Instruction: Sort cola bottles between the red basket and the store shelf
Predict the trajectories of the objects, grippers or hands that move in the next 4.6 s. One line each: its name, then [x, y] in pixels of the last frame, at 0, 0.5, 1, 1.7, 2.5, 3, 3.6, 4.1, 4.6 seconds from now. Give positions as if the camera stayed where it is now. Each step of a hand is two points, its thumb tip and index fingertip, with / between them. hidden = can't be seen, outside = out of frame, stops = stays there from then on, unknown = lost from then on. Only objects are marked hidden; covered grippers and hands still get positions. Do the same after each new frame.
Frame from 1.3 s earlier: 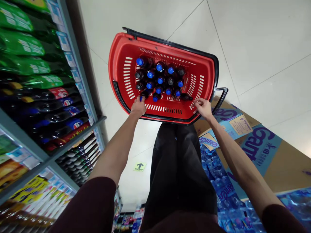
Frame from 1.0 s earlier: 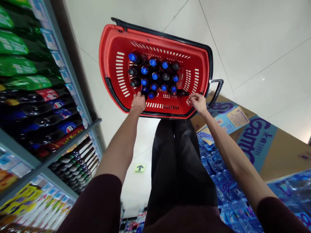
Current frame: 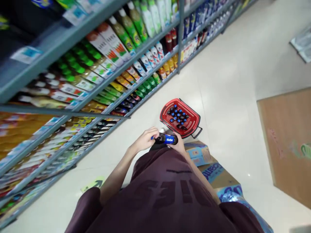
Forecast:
blue-capped Pepsi bottle: [166, 139] [125, 135] [76, 178] outside [16, 230] [27, 229] [34, 218] [24, 218] outside
left hand: [152, 140]/[154, 138] [78, 140]/[91, 127] outside/[4, 157] outside outside/[44, 206] outside/[47, 204] outside/[44, 202] outside/[20, 202] outside
right hand: [167, 143]/[173, 132] [144, 147]/[146, 134] [108, 165]/[100, 182] outside outside [40, 224]/outside [55, 209]/outside outside/[49, 213] outside

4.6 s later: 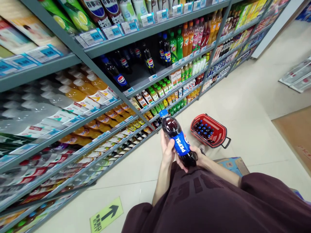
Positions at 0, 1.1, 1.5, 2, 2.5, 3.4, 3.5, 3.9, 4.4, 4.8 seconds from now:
blue-capped Pepsi bottle: [178, 139] [175, 138] [168, 140] [168, 135] [168, 136] [159, 148] [157, 149] [147, 159] [147, 158] [148, 155]
left hand: [173, 138]/[167, 123] [170, 138]/[160, 124] [157, 137]/[170, 129] [156, 133]/[167, 127] [167, 136]/[155, 122] [143, 155]/[139, 137] [139, 157]/[137, 138] [119, 171]/[122, 145] [115, 167]/[125, 141] [115, 161]/[128, 142]
right hand: [189, 146]/[174, 153] [181, 142]/[168, 152] [177, 150]/[167, 150] [170, 153]/[171, 139] [172, 152]/[176, 136] [173, 163]/[174, 142] [173, 166]/[173, 145] [169, 171]/[163, 154] [171, 164]/[162, 167] [173, 160]/[165, 162]

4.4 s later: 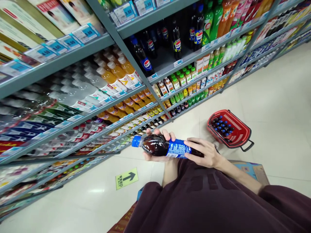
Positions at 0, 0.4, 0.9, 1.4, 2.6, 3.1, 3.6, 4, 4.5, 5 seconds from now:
blue-capped Pepsi bottle: [169, 147] [170, 144] [191, 127] [204, 116] [242, 95] [257, 97] [272, 94] [250, 98] [229, 90] [187, 57]
left hand: [142, 151]/[151, 127] [142, 145]/[153, 129] [168, 116]/[177, 108] [188, 98]/[192, 97] [242, 69]/[238, 69] [262, 65]/[257, 67] [284, 58]/[277, 60] [258, 66]/[249, 71] [241, 81]/[237, 80] [186, 76]/[186, 67]
right hand: [189, 156]/[182, 158] [192, 154]/[185, 154] [203, 151]/[204, 131] [218, 126]/[206, 132] [241, 114]/[237, 105] [259, 111]/[242, 108] [260, 106]/[260, 114] [257, 109]/[236, 114] [219, 103]/[215, 96] [177, 67]/[177, 60]

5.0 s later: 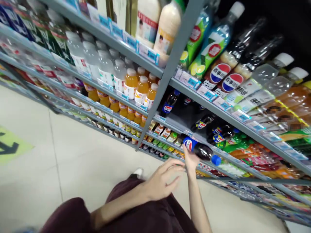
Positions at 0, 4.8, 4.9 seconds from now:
left hand: [178, 177]/[186, 172] [151, 223]/[149, 217] [161, 210]/[159, 207]
right hand: [185, 145]/[191, 139] outside outside

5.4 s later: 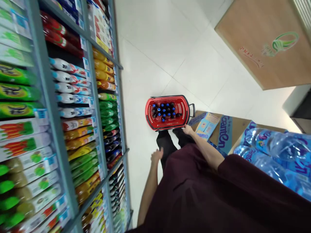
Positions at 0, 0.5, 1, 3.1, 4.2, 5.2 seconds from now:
black-capped Pepsi bottle: [178, 116] [178, 116] [178, 115] hidden [189, 208] [225, 195]
left hand: [162, 147]/[159, 150] [182, 150]/[170, 149] [181, 150]/[172, 149] unknown
right hand: [181, 128]/[183, 127] [180, 115]/[180, 112] [179, 116]/[179, 113] unknown

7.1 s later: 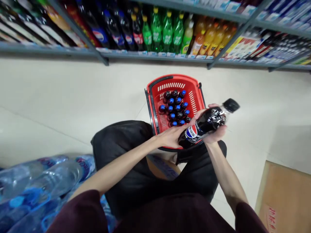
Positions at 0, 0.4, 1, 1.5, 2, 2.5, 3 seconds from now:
black-capped Pepsi bottle: [207, 124] [217, 113] [205, 106] [212, 99] [206, 102] [203, 103] [203, 104]
left hand: [185, 148]/[192, 124] [196, 137]/[207, 107] [196, 132]/[199, 103] [206, 121]/[211, 103] [202, 123]/[201, 102] [201, 122]/[199, 104] [201, 120]/[199, 104]
right hand: [223, 126]/[206, 107] [253, 100]/[226, 92] [224, 95]/[201, 95] [225, 89]/[205, 90] [224, 89]/[205, 89] [218, 90]/[201, 94] [217, 89]/[201, 94]

